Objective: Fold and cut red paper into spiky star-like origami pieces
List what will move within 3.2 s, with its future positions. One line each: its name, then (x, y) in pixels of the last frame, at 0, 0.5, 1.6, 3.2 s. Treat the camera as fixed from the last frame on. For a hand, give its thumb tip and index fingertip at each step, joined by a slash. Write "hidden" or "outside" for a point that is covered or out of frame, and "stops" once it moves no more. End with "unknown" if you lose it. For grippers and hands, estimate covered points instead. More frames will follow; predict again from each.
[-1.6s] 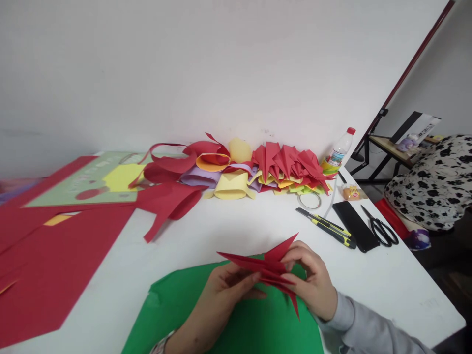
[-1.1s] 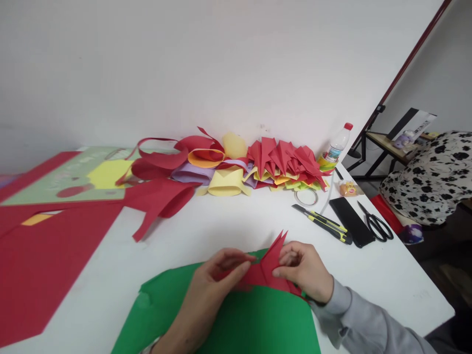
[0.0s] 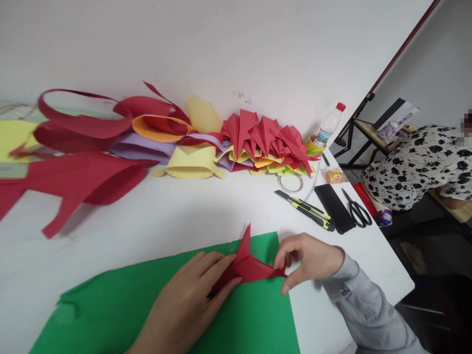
left hand: (237, 274)/(241, 260) (235, 278)/(244, 271) (214, 282)/(210, 262) (238, 291)/(237, 269)
right hand: (275, 302)/(277, 274) (266, 271)/(264, 272) (241, 295)/(244, 270) (230, 290)/(232, 272)

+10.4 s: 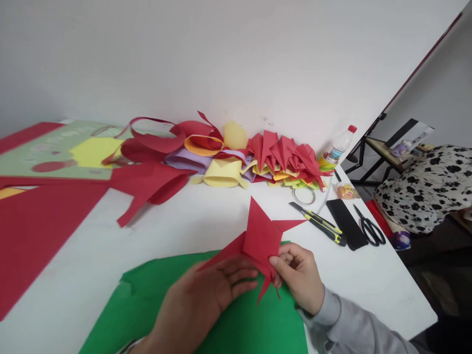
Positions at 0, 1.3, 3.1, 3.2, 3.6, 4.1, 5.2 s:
red spiky origami piece: (260, 243) (245, 254) (244, 267) (250, 261) (254, 255) stops
left hand: (230, 258)/(248, 258) (260, 279)/(258, 282) (258, 289)/(248, 303) (259, 290)/(252, 300) (262, 292)/(262, 288) (266, 298)/(262, 290) (261, 270)/(260, 272)
right hand: (268, 258)/(271, 262) (254, 289)/(261, 269) (253, 299)/(257, 275) (253, 304)/(261, 277) (254, 299)/(261, 274) (257, 292)/(264, 273) (259, 272)/(272, 274)

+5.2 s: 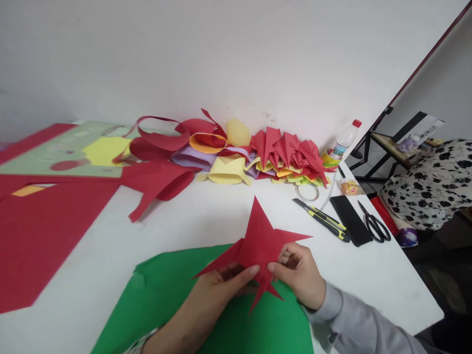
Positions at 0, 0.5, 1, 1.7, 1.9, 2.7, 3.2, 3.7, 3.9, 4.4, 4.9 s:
red spiky origami piece: (260, 249) (258, 247) (260, 249) (258, 268) (257, 270) (257, 264) (244, 252) (238, 249) stops
left hand: (265, 264)/(263, 267) (263, 265)/(263, 264) (271, 279)/(268, 278) (258, 262)/(262, 256) (259, 261)/(258, 256) (259, 263)/(256, 260) (250, 252)/(243, 249) (244, 247)/(236, 248) (244, 248)/(237, 250) (245, 249)/(238, 248) (243, 248)/(235, 246)
right hand: (263, 266)/(276, 268) (265, 267)/(273, 264) (264, 265)/(273, 262) (261, 293)/(264, 287) (262, 285)/(266, 289) (262, 277)/(264, 279) (263, 283)/(259, 263) (274, 266)/(267, 261) (276, 267)/(269, 259) (282, 257)/(275, 248) (294, 237)/(281, 246)

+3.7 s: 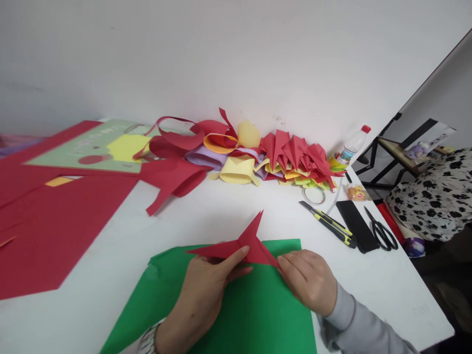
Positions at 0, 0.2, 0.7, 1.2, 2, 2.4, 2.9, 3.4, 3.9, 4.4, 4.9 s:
red spiky origami piece: (247, 248) (247, 248) (248, 248) (247, 245) (274, 266) (275, 265) (273, 268) (272, 262) stops
left hand: (253, 247)/(245, 246) (253, 247)/(246, 248) (254, 248)/(247, 246) (253, 247)/(244, 245) (271, 257)/(268, 265) (252, 237)/(240, 278) (246, 255)/(243, 268) (283, 303)/(278, 280) (282, 306)/(280, 280) (258, 272)/(265, 278) (257, 264)/(261, 276)
right hand: (281, 267)/(275, 261) (283, 268)/(276, 260) (289, 258)/(283, 249) (302, 239)/(288, 248) (273, 274)/(290, 267) (278, 272)/(290, 268) (273, 272)/(287, 267) (279, 266)/(283, 257) (276, 267)/(278, 253) (280, 261)/(275, 263) (280, 262)/(279, 275)

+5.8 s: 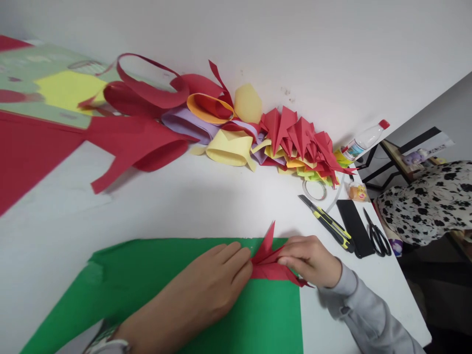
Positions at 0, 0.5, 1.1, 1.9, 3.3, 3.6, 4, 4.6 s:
red spiky origami piece: (263, 265) (263, 265) (265, 268) (266, 274) (247, 266) (250, 262) (241, 250) (243, 254)
left hand: (236, 270)/(245, 280) (241, 274)/(244, 282) (247, 295)/(239, 295) (245, 300)/(251, 299) (249, 248)/(239, 257) (226, 229)/(237, 236) (256, 261)/(242, 276) (256, 264)/(245, 274)
right hand: (279, 262)/(272, 269) (279, 265)/(270, 269) (294, 255)/(283, 257) (274, 287)/(280, 285) (244, 293)/(259, 298) (253, 288)/(259, 294) (277, 261)/(253, 288) (262, 288)/(251, 286)

